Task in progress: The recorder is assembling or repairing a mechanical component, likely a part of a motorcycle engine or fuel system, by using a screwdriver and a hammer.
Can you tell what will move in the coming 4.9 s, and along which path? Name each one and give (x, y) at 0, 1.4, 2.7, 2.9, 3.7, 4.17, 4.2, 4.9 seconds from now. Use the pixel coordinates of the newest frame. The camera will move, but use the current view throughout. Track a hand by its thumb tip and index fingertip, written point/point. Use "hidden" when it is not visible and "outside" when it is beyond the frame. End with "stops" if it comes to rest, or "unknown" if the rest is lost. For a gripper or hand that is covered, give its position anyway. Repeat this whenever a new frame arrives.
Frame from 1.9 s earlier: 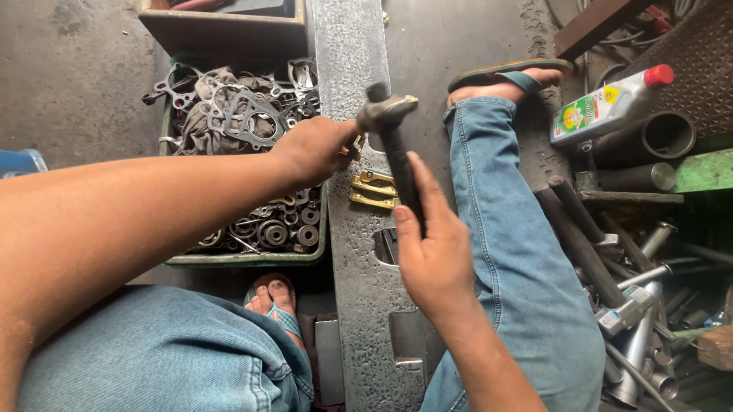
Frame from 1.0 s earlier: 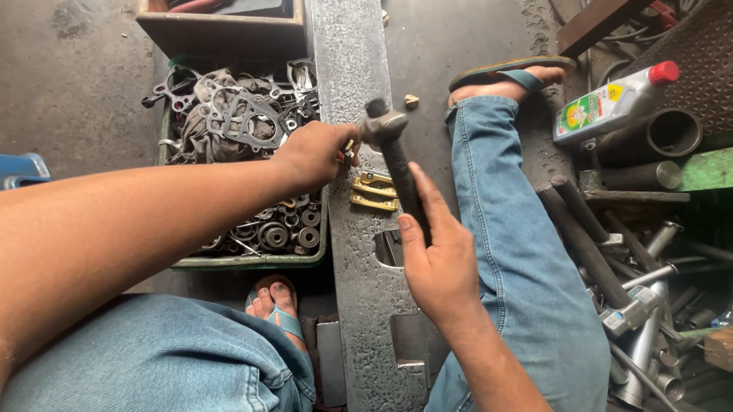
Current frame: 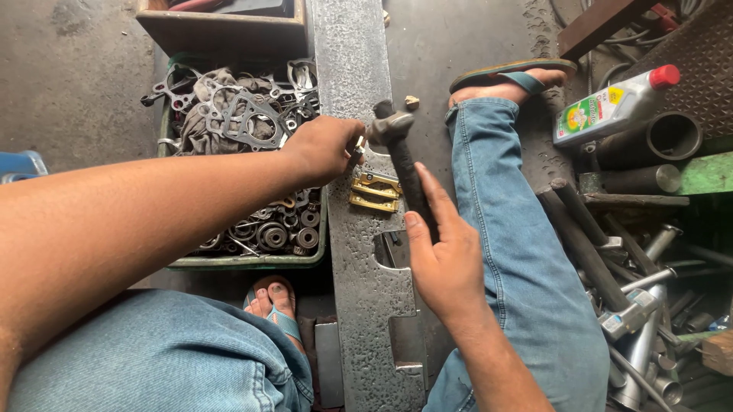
ball-peen hammer: (402, 160) (423, 163) stops
green-handled screwdriver: hidden hidden (403, 166) (397, 165) (395, 165) (395, 165) (394, 165) (378, 175)
brass honing stone holder: (359, 147) (380, 136) (348, 98) (348, 98) (347, 102) (346, 101) (347, 101) (337, 110)
left hand: (362, 157)/(359, 145) (372, 127)/(372, 134) (342, 91)/(349, 98) (343, 90)/(350, 99) (343, 100)/(348, 105) (341, 97)/(345, 102) (341, 97)/(345, 102) (337, 109)/(337, 112)
right hand: (411, 214)/(422, 164) (404, 263)/(409, 260) (412, 187)/(412, 165) (406, 187)/(405, 164) (398, 185)/(399, 161) (398, 185)/(399, 161) (398, 185)/(399, 161) (383, 192)/(382, 180)

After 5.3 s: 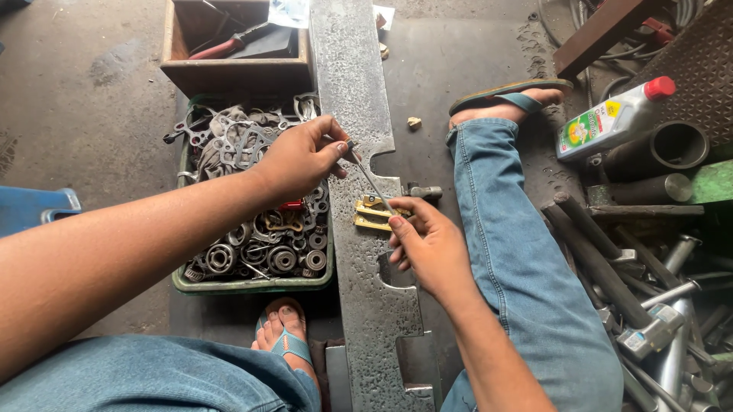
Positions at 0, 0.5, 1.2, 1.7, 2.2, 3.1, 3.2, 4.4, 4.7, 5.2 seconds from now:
green-handled screwdriver: (386, 204) (381, 213) (383, 210) (387, 208) (385, 210) (386, 211) (382, 210) (368, 207) stops
brass honing stone holder: (346, 145) (348, 150) (350, 145) (342, 146) (334, 157) (332, 162) (338, 164) (328, 172) (329, 180) (328, 183)
left hand: (344, 146)/(345, 147) (346, 151)/(345, 151) (348, 145)/(346, 145) (341, 135)/(345, 148) (334, 140)/(341, 149) (335, 139)/(356, 161) (337, 134)/(357, 161) (332, 125)/(338, 173) (334, 128)/(341, 180) (334, 129)/(337, 182)
right hand: (393, 219)/(387, 205) (393, 220)/(376, 214) (400, 218)/(379, 217) (394, 217)/(394, 204) (391, 221)/(391, 205) (388, 224)/(392, 204) (382, 229)/(387, 206) (375, 236)/(377, 208) (374, 241)/(374, 213) (373, 239)/(371, 212)

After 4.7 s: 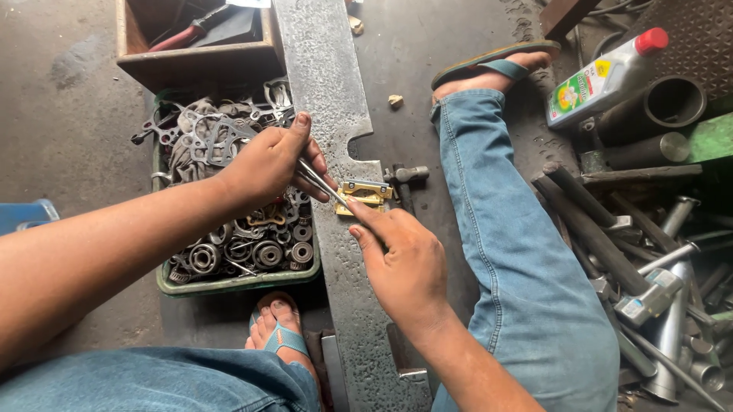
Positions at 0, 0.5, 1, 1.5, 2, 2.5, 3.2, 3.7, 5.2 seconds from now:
green-handled screwdriver: (342, 201) (340, 200) (344, 210) (337, 215) (335, 214) (335, 215) (331, 219) (330, 218) (317, 239)
brass honing stone holder: (305, 171) (304, 174) (304, 172) (274, 177) (269, 187) (265, 191) (257, 194) (254, 195) (262, 189)
left hand: (303, 115)/(318, 169) (304, 116)/(314, 172) (309, 116)/(314, 173) (297, 117)/(310, 146) (301, 123)/(312, 158) (310, 139)/(309, 170) (305, 149)/(302, 179) (306, 149)/(302, 178) (300, 135)/(300, 161)
right hand: (353, 231)/(351, 202) (351, 229)/(348, 201) (351, 230)/(347, 208) (355, 242)/(346, 211) (358, 238)/(344, 211) (359, 236)/(344, 214) (354, 240)/(338, 217) (356, 239)/(340, 216) (330, 247)/(312, 236)

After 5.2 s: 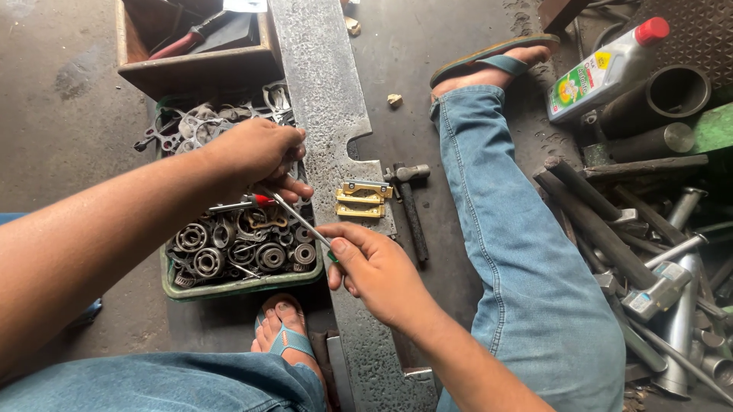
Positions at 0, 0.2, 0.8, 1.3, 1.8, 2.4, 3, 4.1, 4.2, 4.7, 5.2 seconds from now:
green-handled screwdriver: (320, 237) (322, 232) (322, 219) (324, 217) (329, 220) (335, 218) (378, 229) (316, 302) stops
brass honing stone holder: (263, 189) (263, 188) (265, 185) (285, 184) (284, 172) (290, 182) (303, 196) (372, 198) (377, 191) (372, 211) (369, 206)
cylinder hone with red knob: (247, 203) (247, 203) (247, 203) (247, 203) (247, 203) (247, 203) (247, 203) (247, 203) (247, 199) (263, 197) (330, 171)
left hand: (301, 134)/(301, 160) (303, 132)/(302, 162) (301, 128)/(304, 158) (316, 120)/(311, 152) (328, 98)/(317, 137) (321, 114)/(315, 148) (330, 137)/(322, 167) (289, 173)/(271, 158) (247, 209)/(237, 185) (268, 210)/(254, 197) (333, 142)/(351, 174)
right hand: (333, 245)/(315, 235) (325, 254)/(320, 219) (331, 246)/(322, 209) (339, 250)/(329, 210) (336, 252)/(328, 218) (344, 246)/(336, 209) (387, 248)/(386, 226) (376, 218)/(382, 200) (376, 213)/(383, 199) (379, 210)/(374, 205) (374, 207)/(380, 186)

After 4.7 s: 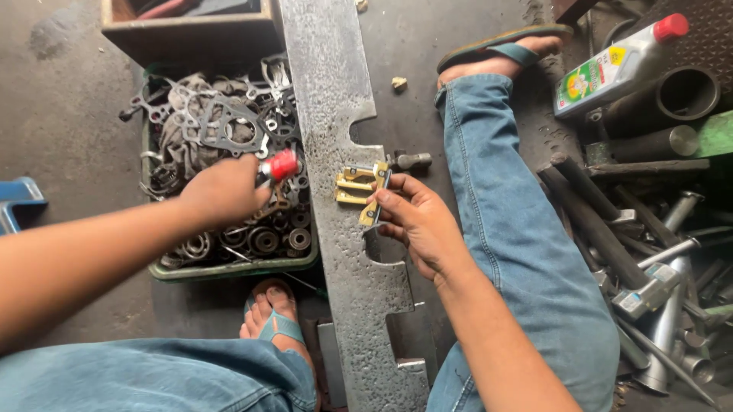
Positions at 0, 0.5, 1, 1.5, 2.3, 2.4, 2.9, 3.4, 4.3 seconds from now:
cylinder hone with red knob: (262, 174) (350, 145) (367, 160) (370, 162) (379, 160) stops
left hand: (263, 189)/(249, 174) (340, 119)/(355, 154) (356, 134)/(371, 157) (361, 138)/(363, 172) (369, 140)/(377, 165) (368, 138)/(371, 166) (359, 138)/(374, 161) (365, 140)/(374, 166) (360, 142)/(368, 167)
right hand: (382, 193)/(376, 188) (380, 189)/(384, 168) (376, 192)/(380, 171) (378, 192)/(382, 171) (383, 191)/(386, 173) (383, 191)/(385, 173) stops

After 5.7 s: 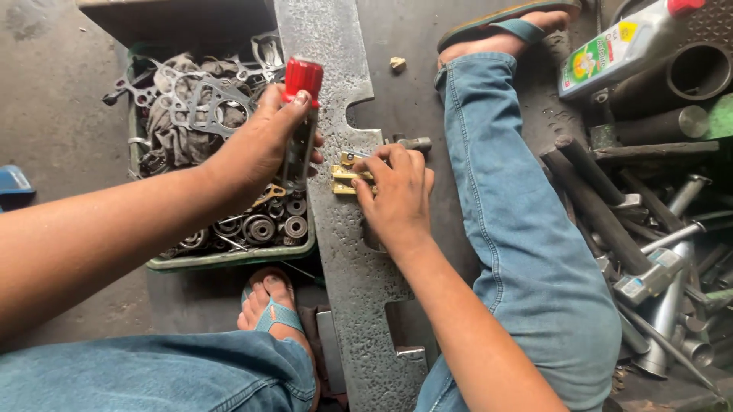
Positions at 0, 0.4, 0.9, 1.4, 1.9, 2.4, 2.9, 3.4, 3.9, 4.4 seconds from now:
brass honing stone holder: (347, 174) (344, 168) (359, 168) (349, 172) (353, 171) (388, 188) (370, 166) (371, 171) stops
cylinder hone with red knob: (299, 126) (310, 133) (315, 131) (331, 144) (333, 146) (377, 159) (354, 136) (357, 143) stops
left hand: (305, 101)/(309, 106) (302, 100)/(324, 121) (309, 100)/(328, 116) (331, 119)/(345, 128) (333, 117)/(345, 130) (379, 126)/(395, 137) (360, 108)/(372, 117) (360, 114)/(373, 123) stops
right hand: (355, 184)/(358, 171) (356, 176)/(357, 168) (364, 171)/(358, 153) (357, 176)/(354, 155) (360, 176)/(367, 154) (450, 139)/(408, 135) (375, 168)/(372, 165) (375, 174)/(376, 171) (381, 172)/(375, 171) (377, 177)/(372, 173)

